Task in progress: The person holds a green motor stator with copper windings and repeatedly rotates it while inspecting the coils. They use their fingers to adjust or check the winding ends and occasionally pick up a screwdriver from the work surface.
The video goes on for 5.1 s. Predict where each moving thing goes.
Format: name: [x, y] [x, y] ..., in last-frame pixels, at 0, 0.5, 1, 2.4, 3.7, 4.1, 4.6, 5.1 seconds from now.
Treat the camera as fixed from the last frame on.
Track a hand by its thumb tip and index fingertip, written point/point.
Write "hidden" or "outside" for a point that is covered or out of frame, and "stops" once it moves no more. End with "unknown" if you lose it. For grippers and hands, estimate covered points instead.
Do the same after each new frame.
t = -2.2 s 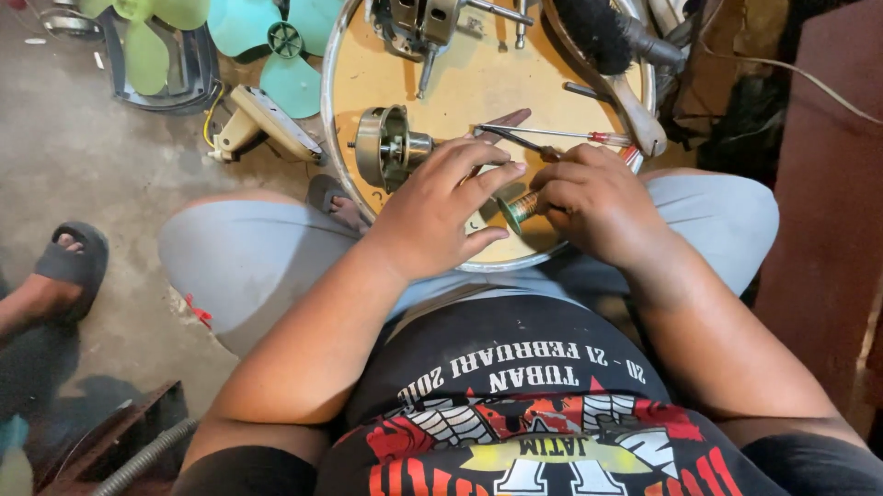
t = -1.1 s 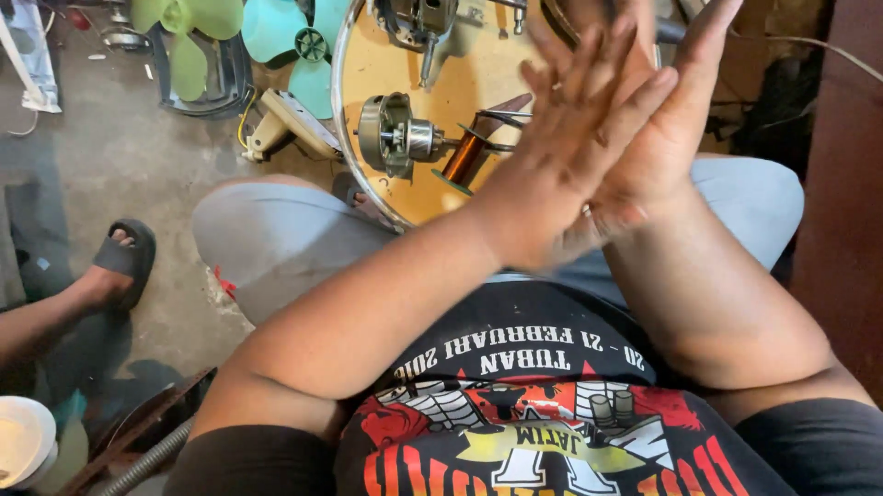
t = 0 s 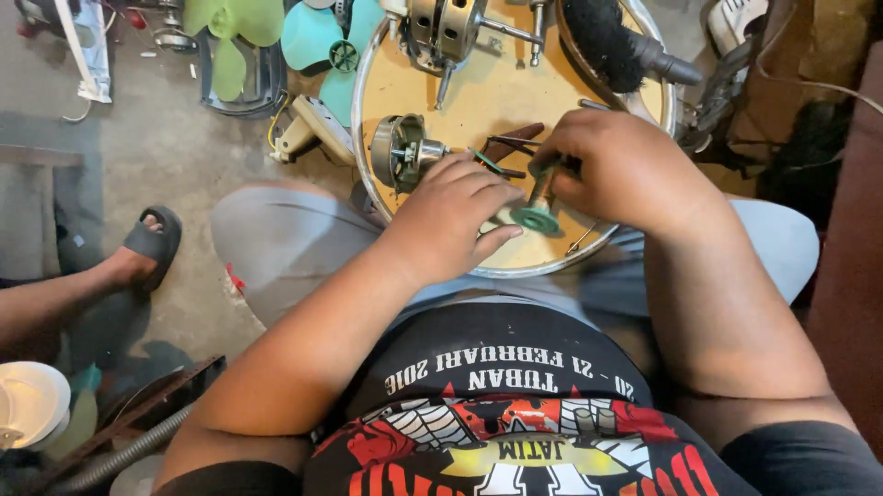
green spool wound with copper wire: [542, 192] [540, 139] [534, 156] [556, 120] [568, 93] [546, 165] [550, 127] [552, 171]
left hand: [519, 229]/[518, 193] [523, 184]/[516, 145] [498, 205]/[506, 148] [515, 189]/[526, 160] [520, 189]/[526, 179] [507, 168]/[505, 165] [521, 165]/[523, 159] [523, 179]/[527, 168]
right hand: [557, 182]/[549, 161] [561, 107]/[557, 64] [576, 180]/[553, 101] [585, 160]/[603, 89] [579, 135]/[617, 80] [586, 188]/[546, 145] [577, 174]/[599, 100] [586, 183]/[547, 150]

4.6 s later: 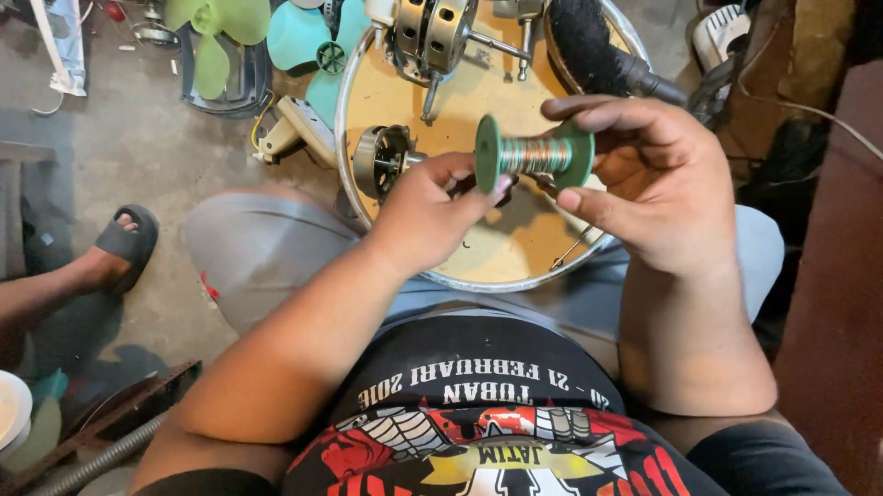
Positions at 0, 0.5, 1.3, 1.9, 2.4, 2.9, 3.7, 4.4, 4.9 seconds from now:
green spool wound with copper wire: [534, 154] [536, 197] [537, 131] [538, 255] [537, 157] [544, 202] [538, 191] [522, 197] [531, 189]
left hand: [506, 185]/[509, 178] [507, 202]/[512, 190] [509, 207]/[514, 187] [515, 223]/[519, 218] [507, 207]/[513, 196] [503, 221]/[511, 209] [506, 228]/[501, 157] [502, 244]/[500, 188] [510, 220]/[512, 197]
right hand: [560, 200]/[584, 129] [570, 209]/[531, 175] [548, 167]/[577, 108] [577, 272]/[550, 209] [553, 191]/[566, 134] [581, 219]/[548, 171] [567, 229]/[591, 169] [562, 219]/[553, 135] [575, 222]/[565, 130]

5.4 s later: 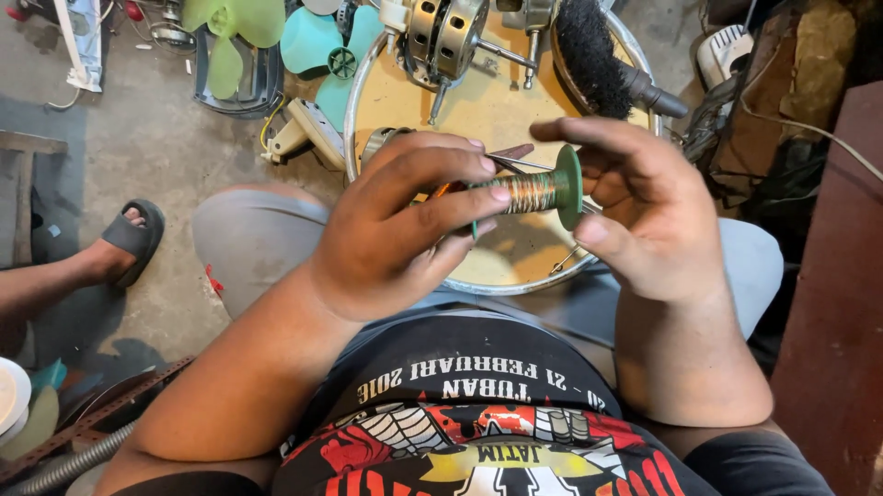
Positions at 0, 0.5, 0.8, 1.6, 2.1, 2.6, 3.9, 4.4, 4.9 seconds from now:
green spool wound with copper wire: [526, 193] [518, 193] [520, 183] [515, 186] [519, 187] [522, 173] [434, 220] [431, 116] [424, 180]
left hand: [475, 207]/[500, 195] [491, 227]/[489, 172] [504, 242]/[480, 148] [472, 214]/[489, 182] [473, 213]/[483, 183] [462, 186]/[506, 175] [438, 196]/[452, 165] [412, 123]/[413, 83] [436, 176]/[451, 136]
right hand: [585, 230]/[565, 129] [552, 234]/[567, 148] [547, 228]/[569, 150] [557, 219]/[558, 119] [569, 221]/[558, 126] [551, 213]/[559, 119] [507, 161]/[508, 165] [435, 201]/[425, 183] [490, 187]/[501, 192]

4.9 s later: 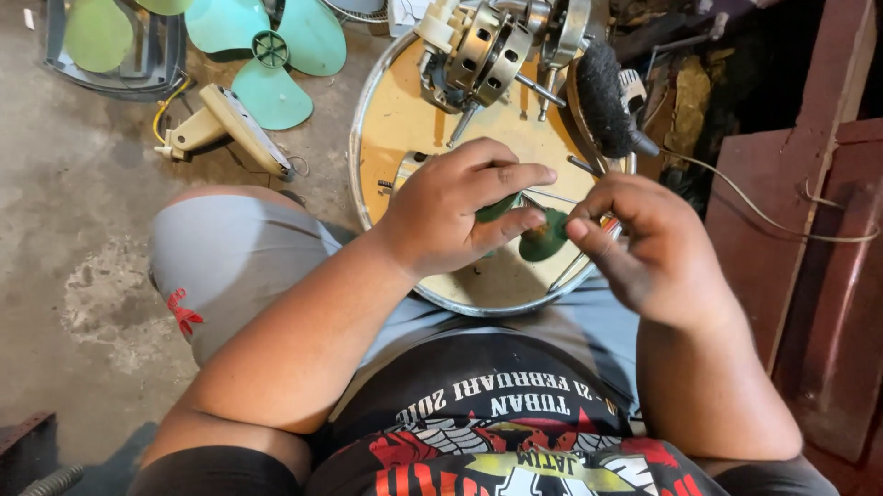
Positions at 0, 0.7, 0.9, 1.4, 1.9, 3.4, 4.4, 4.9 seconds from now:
green spool wound with copper wire: [521, 220] [504, 183] [513, 225] [504, 186] [503, 230] [504, 204] [510, 216] [517, 235]
left hand: [545, 219]/[552, 177] [516, 175]/[515, 156] [529, 199]/[537, 187] [513, 180]/[484, 159] [519, 205]/[519, 194] [525, 205]/[516, 174] [528, 203]/[524, 178] [530, 208]/[536, 193]
right hand: [573, 226]/[577, 230] [515, 237]/[515, 231] [555, 215]/[555, 214] [493, 257]/[492, 239] [554, 222]/[552, 224] [532, 242]/[529, 236] [543, 233]/[549, 243] [548, 214]/[555, 226]

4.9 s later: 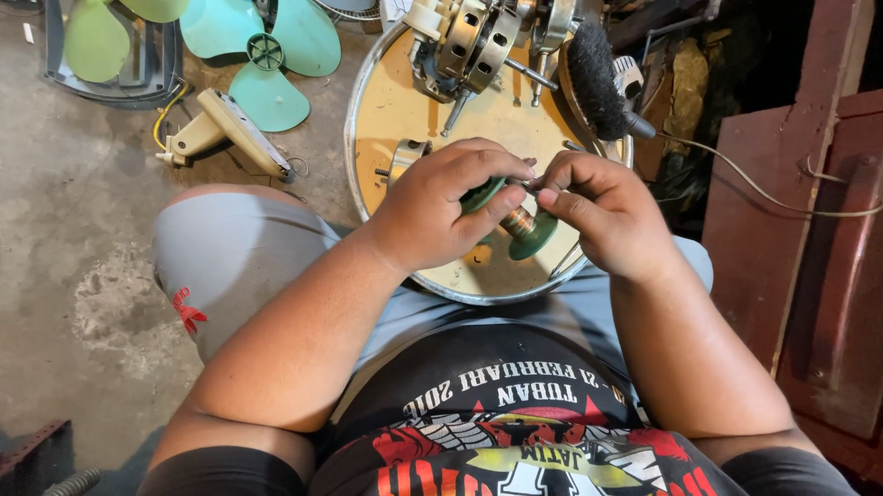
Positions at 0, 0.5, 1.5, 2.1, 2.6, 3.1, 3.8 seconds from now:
green spool wound with copper wire: [510, 216] [476, 153] [478, 165] [501, 206] [490, 189] [506, 218] [491, 212]
left hand: [522, 188]/[528, 174] [490, 151]/[472, 120] [488, 150]/[476, 132] [498, 172]/[503, 163] [498, 173]/[501, 159] [508, 176]/[513, 174] [507, 188]/[508, 172]
right hand: [543, 196]/[550, 209] [502, 241]/[483, 197] [496, 230]/[487, 218] [526, 194]/[523, 216] [515, 214]/[523, 222] [525, 180]/[524, 226] [531, 217]/[542, 223]

